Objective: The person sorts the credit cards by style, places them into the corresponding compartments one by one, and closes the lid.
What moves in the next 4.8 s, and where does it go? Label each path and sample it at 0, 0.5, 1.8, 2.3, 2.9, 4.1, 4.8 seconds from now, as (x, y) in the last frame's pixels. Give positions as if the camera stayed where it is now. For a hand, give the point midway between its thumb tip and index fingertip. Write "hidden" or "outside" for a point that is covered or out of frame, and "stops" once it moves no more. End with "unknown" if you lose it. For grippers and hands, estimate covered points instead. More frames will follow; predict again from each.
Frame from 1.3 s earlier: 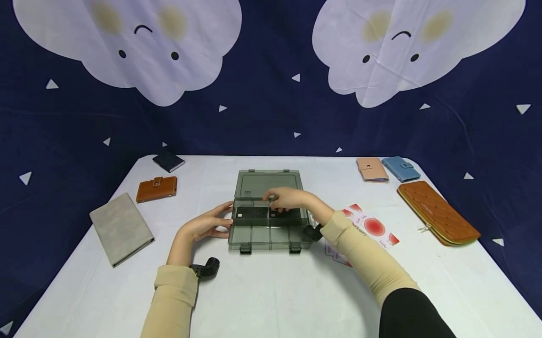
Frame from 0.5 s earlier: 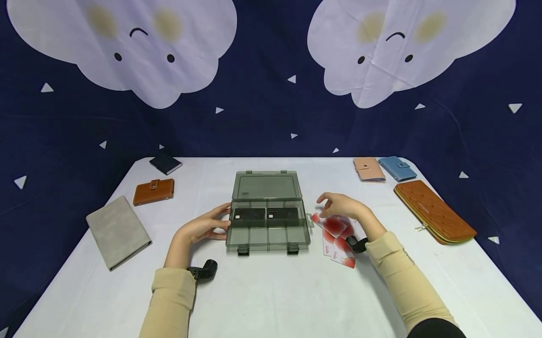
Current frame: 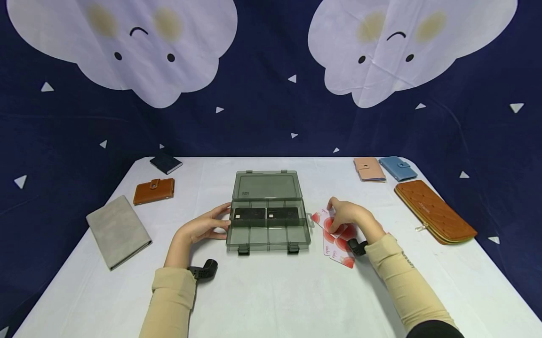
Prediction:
red and white credit card: (327, 222) (328, 209) (250, 233) (246, 236) stops
red and white credit card: (355, 222) (355, 222) (355, 222) (355, 222) (355, 222) (354, 221) (352, 203)
right hand: (330, 221) (334, 205) (260, 226) (258, 230) (260, 230) (358, 218) (357, 197)

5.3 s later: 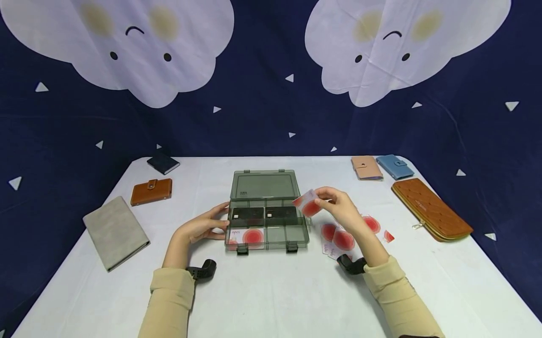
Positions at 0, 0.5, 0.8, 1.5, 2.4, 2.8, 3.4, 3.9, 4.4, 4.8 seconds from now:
red and white credit card: (309, 204) (282, 235) stops
red and white credit card: (343, 215) (343, 215) (343, 215) (343, 215) (343, 215) (342, 217) (337, 203) (300, 197) (258, 219) (250, 236)
right hand: (315, 198) (286, 226) (288, 228) (299, 219) (349, 215) (350, 219) (342, 201) (300, 199) (267, 217) (264, 226)

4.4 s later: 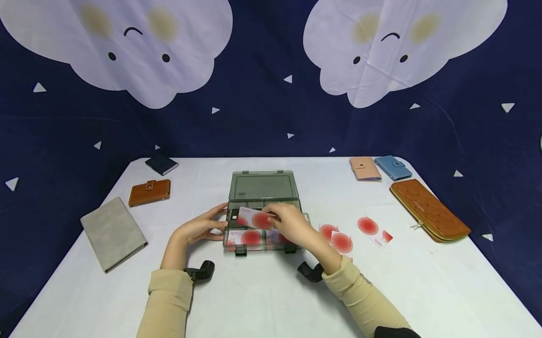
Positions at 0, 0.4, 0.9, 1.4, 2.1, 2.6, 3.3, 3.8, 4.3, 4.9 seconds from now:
red and white credit card: (257, 220) (248, 237) stops
red and white credit card: (341, 244) (341, 244) (341, 244) (341, 244) (341, 244) (341, 248) (334, 215) (314, 200) (286, 222) (282, 235)
right hand: (265, 218) (262, 227) (259, 232) (267, 227) (323, 227) (338, 244) (337, 207) (323, 195) (293, 214) (289, 230)

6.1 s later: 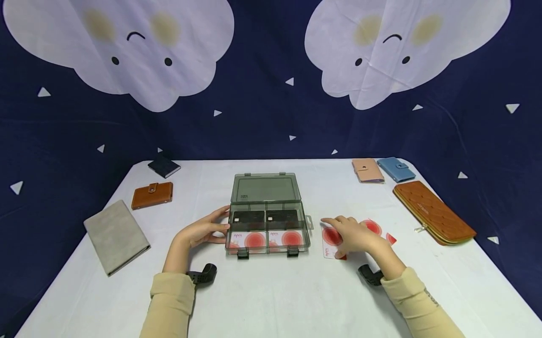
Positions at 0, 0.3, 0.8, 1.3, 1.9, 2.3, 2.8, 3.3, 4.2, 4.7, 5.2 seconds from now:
red and white credit card: (332, 242) (333, 241) (334, 231) (332, 209) (274, 217) (254, 235) (248, 239) stops
right hand: (329, 237) (331, 240) (334, 223) (339, 198) (285, 210) (264, 227) (262, 234) (289, 222) (359, 220) (365, 223) (366, 222)

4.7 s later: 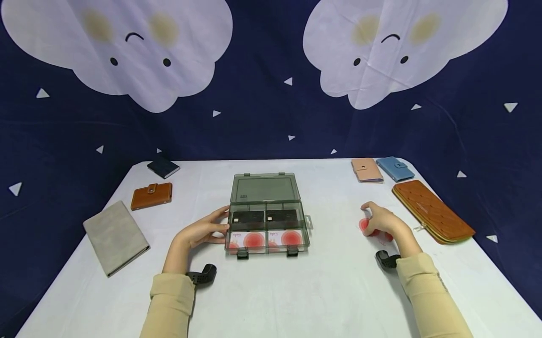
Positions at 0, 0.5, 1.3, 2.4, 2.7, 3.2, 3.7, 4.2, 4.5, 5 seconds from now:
translucent green card box lid: (265, 188) (265, 188) (265, 188) (265, 188) (265, 188) (265, 187) (265, 176) (265, 199) (266, 217) (266, 222)
red and white credit card: (373, 230) (374, 229) (336, 205) (286, 238) (284, 238) (284, 238) (284, 238) (284, 238) (284, 238) hidden
left hand: (229, 217) (229, 217) (230, 217) (229, 217) (229, 217) (230, 217) (229, 218) (236, 205) (250, 241) (251, 249)
right hand: (365, 222) (365, 221) (341, 194) (294, 232) (294, 217) (298, 182) (303, 159) (294, 204) (289, 245) (289, 260)

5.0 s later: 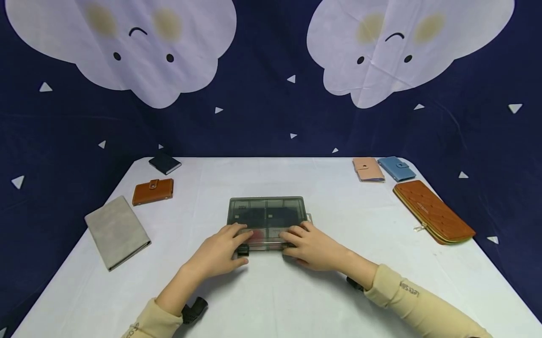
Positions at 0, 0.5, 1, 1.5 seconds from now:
right hand: (289, 257) (287, 247) (287, 245) unknown

